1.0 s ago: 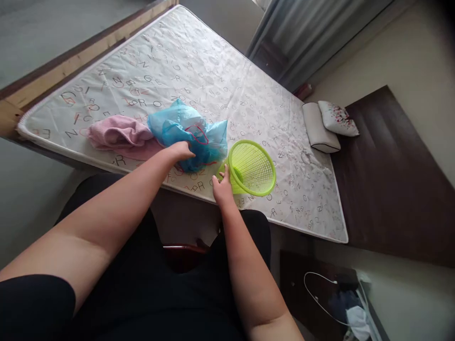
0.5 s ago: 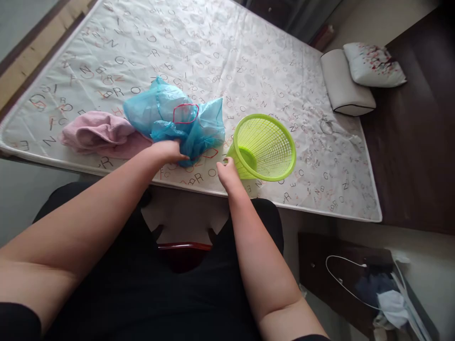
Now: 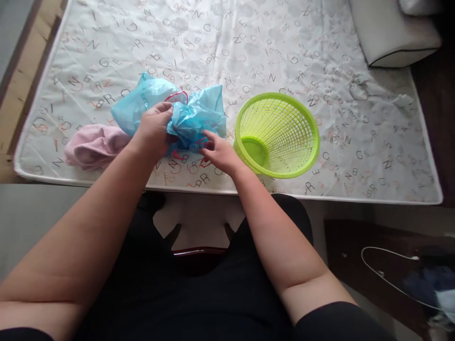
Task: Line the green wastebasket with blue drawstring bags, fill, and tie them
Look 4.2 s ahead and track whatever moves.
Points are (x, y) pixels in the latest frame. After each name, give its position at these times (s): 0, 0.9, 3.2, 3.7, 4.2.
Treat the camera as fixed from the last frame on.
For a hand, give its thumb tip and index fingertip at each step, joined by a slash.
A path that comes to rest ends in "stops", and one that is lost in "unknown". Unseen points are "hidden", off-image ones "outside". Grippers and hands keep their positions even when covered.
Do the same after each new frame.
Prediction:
smaller blue drawstring bag: (199, 118) (203, 117) hidden (210, 175) (204, 153)
left hand: (174, 107)/(175, 105) (199, 142)/(200, 146) (206, 156)/(219, 169) (199, 159)/(201, 156) (174, 109)/(177, 105)
right hand: (199, 148)/(195, 134) (202, 140)/(207, 140) unknown

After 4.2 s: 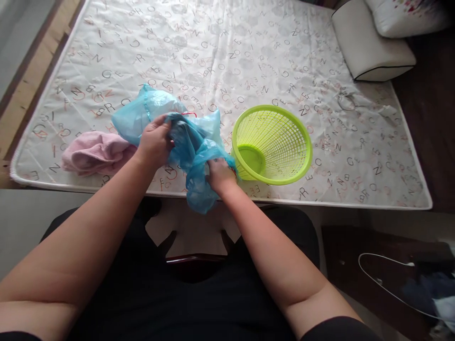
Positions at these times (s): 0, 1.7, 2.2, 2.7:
smaller blue drawstring bag: (200, 159) (185, 174) hidden hidden
bundle of white, orange and black plastic bags: hidden (199, 184) (224, 125) hidden
left hand: (172, 119)/(175, 115) (153, 113)/(152, 116) unknown
right hand: (209, 175)/(205, 161) (202, 180)/(192, 177) (224, 142)/(224, 130) unknown

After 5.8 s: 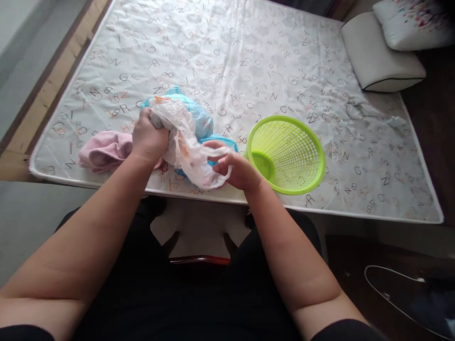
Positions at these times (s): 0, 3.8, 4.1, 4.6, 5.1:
smaller blue drawstring bag: (220, 149) (220, 149) (216, 156) (221, 164) (216, 163)
larger blue drawstring bag: (189, 112) (176, 122) stops
bundle of white, orange and black plastic bags: (185, 140) (233, 136) stops
left hand: (175, 121)/(160, 117) (176, 156)/(169, 153) (207, 180)/(203, 172) (186, 167)/(181, 161) (177, 156)/(171, 157)
right hand: (215, 157)/(198, 149) (239, 145)/(229, 141) (207, 161)/(205, 158) (211, 174)/(217, 174) (210, 171)/(214, 164)

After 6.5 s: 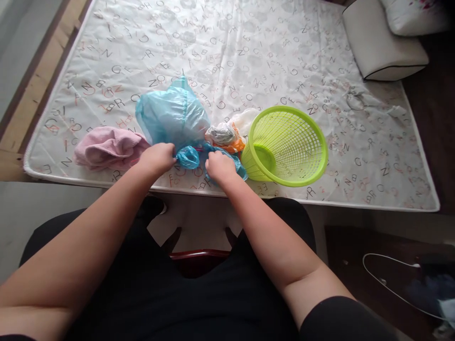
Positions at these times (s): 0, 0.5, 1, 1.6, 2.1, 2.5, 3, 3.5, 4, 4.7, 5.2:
larger blue drawstring bag: (173, 119) (174, 119) (174, 117) (173, 117) (177, 116) (174, 116) (175, 117) (174, 119) (173, 119) (172, 128) (167, 129)
left hand: (175, 160)/(174, 157) (188, 156)/(193, 158) (178, 151)/(174, 152) (196, 152)/(196, 155) (200, 151)/(195, 154) (190, 142)/(188, 144) (196, 145)/(193, 152) (197, 145)/(185, 153) (197, 149)/(202, 144) (201, 157)/(199, 155) (181, 159)/(191, 152)
right hand: (206, 158)/(209, 158) (202, 154)/(198, 157) (211, 146)/(206, 150) (207, 149)/(203, 154) (209, 148)/(205, 153) (207, 150)/(204, 156) (202, 150)/(198, 150) (215, 146)/(215, 147) (218, 140)/(218, 140) (226, 139)/(223, 133) (233, 130)/(224, 127)

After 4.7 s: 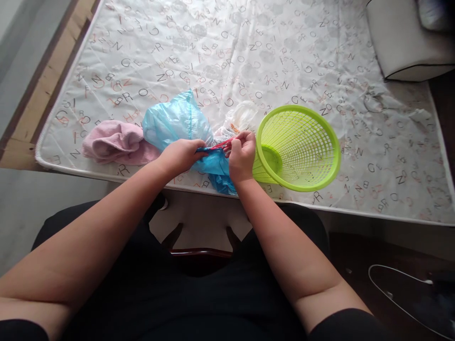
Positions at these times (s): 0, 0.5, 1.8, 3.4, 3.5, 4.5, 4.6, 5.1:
left hand: (206, 155)/(204, 153) (186, 156)/(196, 149) (195, 135)/(197, 140) (146, 98)/(151, 101) unknown
right hand: (232, 138)/(230, 131) (241, 129)/(231, 125) (218, 143)/(216, 147) (214, 153)/(210, 156) (214, 153)/(211, 156) (201, 147)/(204, 147) (201, 145)/(206, 146) (210, 139)/(215, 142)

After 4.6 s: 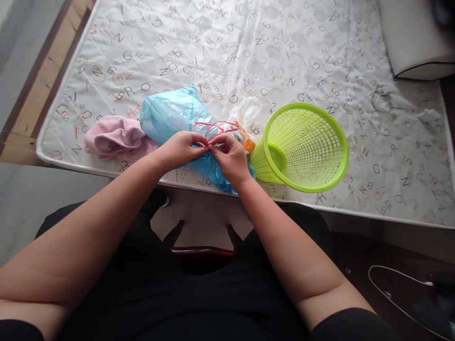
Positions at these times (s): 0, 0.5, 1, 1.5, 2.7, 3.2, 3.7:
larger blue drawstring bag: (178, 120) (179, 121) (178, 120) (178, 120) (182, 126) (181, 124) (183, 129)
left hand: (211, 149)/(209, 150) (207, 142)/(205, 142) (211, 147)/(209, 147) (209, 146)/(208, 147) (204, 202)/(207, 201) (196, 140)/(193, 128) (187, 127)/(189, 131)
right hand: (206, 143)/(211, 144) (216, 137)/(219, 139) (211, 142)/(214, 141) (214, 143)/(213, 141) (216, 146)/(231, 121) (213, 142)/(228, 115) (233, 143)/(227, 126)

